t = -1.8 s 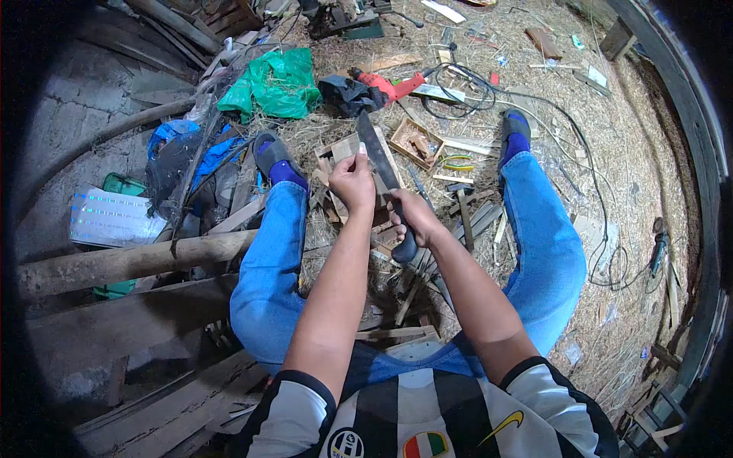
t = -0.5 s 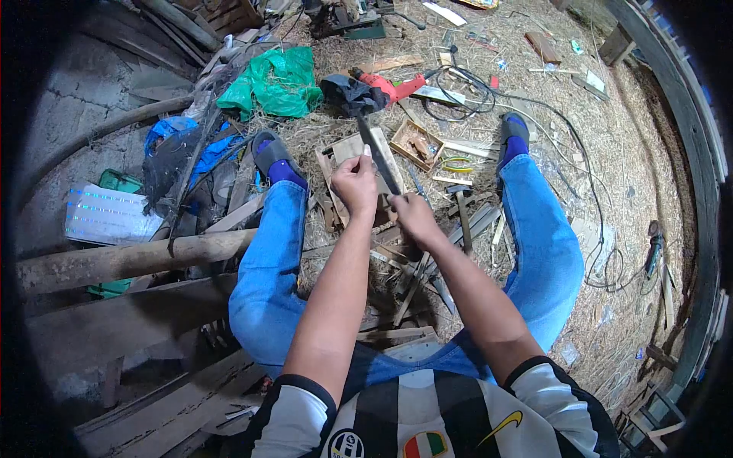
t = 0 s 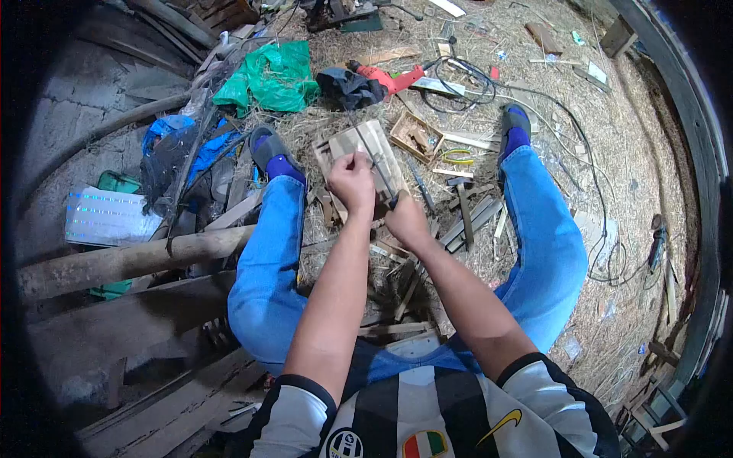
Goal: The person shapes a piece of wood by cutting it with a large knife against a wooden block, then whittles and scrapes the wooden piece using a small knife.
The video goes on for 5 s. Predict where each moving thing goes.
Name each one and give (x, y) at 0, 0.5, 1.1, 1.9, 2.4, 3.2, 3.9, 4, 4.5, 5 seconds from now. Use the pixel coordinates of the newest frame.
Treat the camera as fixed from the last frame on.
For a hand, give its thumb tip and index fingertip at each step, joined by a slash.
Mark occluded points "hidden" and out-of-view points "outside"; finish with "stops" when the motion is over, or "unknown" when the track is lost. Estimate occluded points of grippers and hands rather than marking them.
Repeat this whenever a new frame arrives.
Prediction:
large black-handled knife: (379, 174) (394, 138) (379, 167) (385, 145) (385, 175) (384, 175) (387, 180) (386, 173) (381, 178) (376, 187)
thin wooden stick: (373, 164) (371, 165) (364, 167) (371, 163) (368, 165) (368, 166) (368, 166) (365, 167) (361, 169) (358, 167)
right hand: (396, 208)/(400, 201) (393, 191)/(397, 187) (388, 209)/(391, 207) (392, 193)/(399, 192) (389, 215)/(387, 219) (389, 215)/(389, 219) (390, 221)/(391, 222) (393, 213)/(395, 215) (390, 220)/(389, 219) (396, 221)/(400, 215)

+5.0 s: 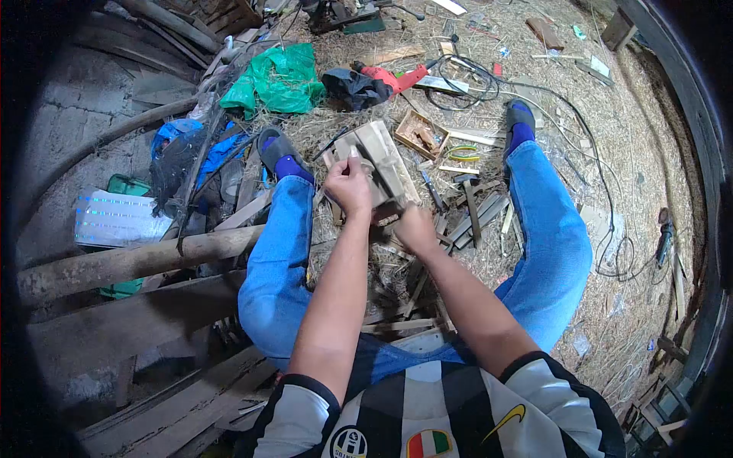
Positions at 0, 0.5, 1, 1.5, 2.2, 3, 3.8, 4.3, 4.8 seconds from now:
large black-handled knife: (383, 184) (387, 146) (386, 160) (388, 180) (390, 172) (378, 160) (377, 167) (377, 154) (376, 151)
left hand: (353, 153)/(357, 163) (344, 161)/(349, 170) (355, 150)/(359, 160) (352, 155)/(354, 164) (339, 161)/(344, 172) (351, 156)/(354, 168) stops
right hand: (402, 217)/(407, 211) (397, 195)/(400, 186) (398, 205)/(401, 201) (400, 218)/(400, 220) (401, 213)/(403, 212) (389, 208)/(395, 203) (395, 208)/(399, 203) (390, 200)/(395, 194) (390, 200)/(395, 191)

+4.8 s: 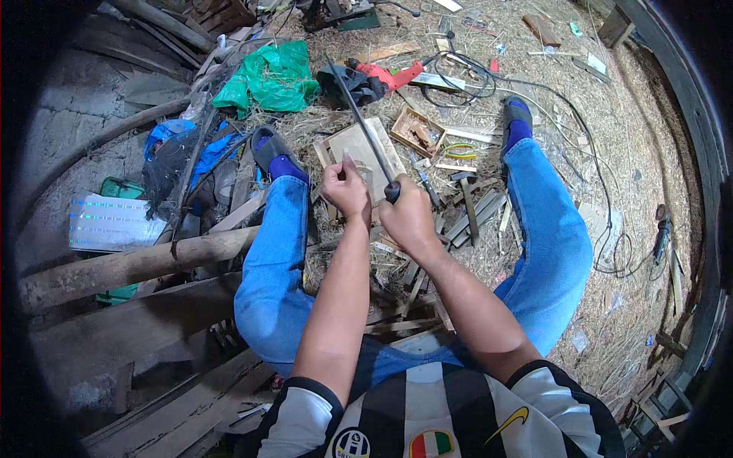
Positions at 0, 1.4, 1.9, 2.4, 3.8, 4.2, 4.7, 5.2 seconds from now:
large black-handled knife: (373, 150) (375, 155) (376, 142) (370, 162) (381, 147) (382, 168) (383, 182) (382, 181)
right hand: (388, 200)/(393, 191) (393, 199)/(395, 193) (392, 192)/(395, 185) (389, 204)/(392, 196) (396, 195)/(399, 189) (397, 213)/(400, 208) (400, 219)/(402, 213) (399, 221)/(403, 213)

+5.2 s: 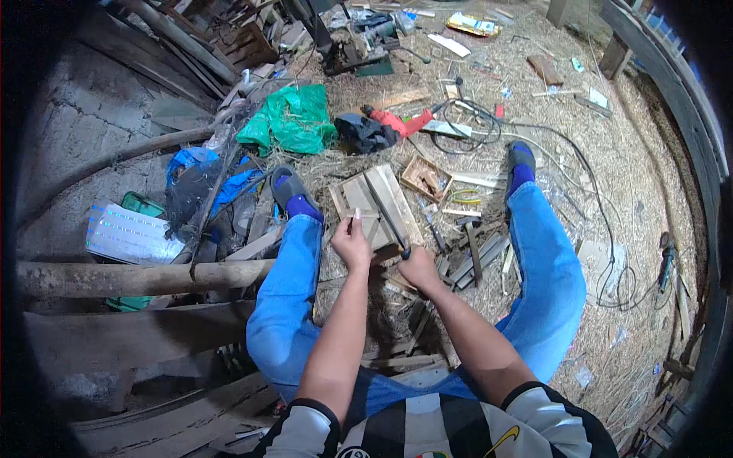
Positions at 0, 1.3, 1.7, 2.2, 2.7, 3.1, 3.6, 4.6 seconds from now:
left hand: (357, 213)/(357, 217) (377, 210)/(360, 210) (366, 210)/(359, 214) (370, 214)/(362, 213) (360, 208)/(359, 214) (350, 210)/(350, 208) (361, 214)/(363, 212) (357, 208)/(361, 213)
right hand: (404, 262)/(408, 255) (408, 253)/(416, 244) (406, 253)/(416, 242) (405, 253)/(416, 245) (407, 253)/(416, 244) (408, 251)/(417, 245) (403, 250)/(414, 246) (396, 258)/(401, 249)

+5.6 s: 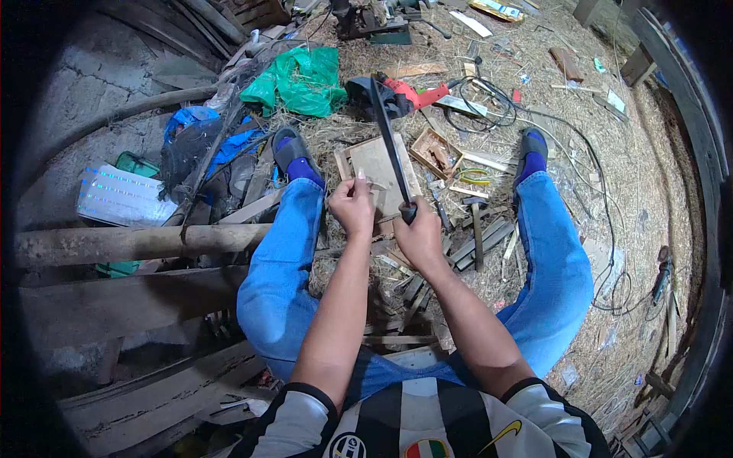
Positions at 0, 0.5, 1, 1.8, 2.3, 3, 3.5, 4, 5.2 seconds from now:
large black-handled knife: (396, 169) (386, 178) (394, 197) (386, 188) (385, 191) (383, 190) (383, 189) stops
right hand: (400, 217)/(407, 209) (397, 224)/(407, 217) (408, 233)/(413, 226) (396, 225)/(405, 217) (398, 230)/(405, 223) (396, 226)/(403, 217) stops

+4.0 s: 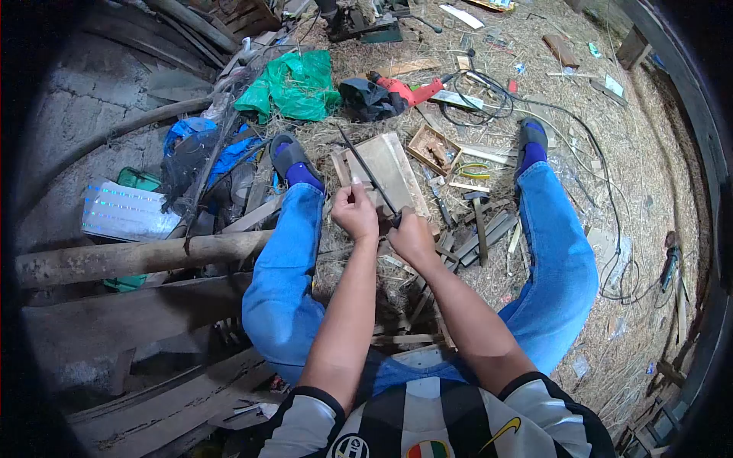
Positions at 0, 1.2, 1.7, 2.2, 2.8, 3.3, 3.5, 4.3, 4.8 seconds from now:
large black-handled knife: (379, 190) (378, 184) (383, 176) (384, 177) (384, 179) (373, 192) (375, 182) (396, 178) (394, 204)
left hand: (355, 181)/(361, 194) (358, 181)/(362, 194) (359, 180)/(363, 193) (358, 180)/(362, 192) (354, 186)/(359, 198) (351, 190)/(356, 200) (353, 187)/(358, 199) (347, 179)/(354, 192) (329, 200)/(335, 205)
right hand: (397, 228)/(404, 218) (399, 225)/(404, 217) (401, 219)/(406, 209) (401, 222)/(405, 215) (400, 220)/(405, 212) (394, 230)/(401, 220) (395, 225)/(401, 215) (408, 223)/(415, 212) (406, 239)/(410, 226)

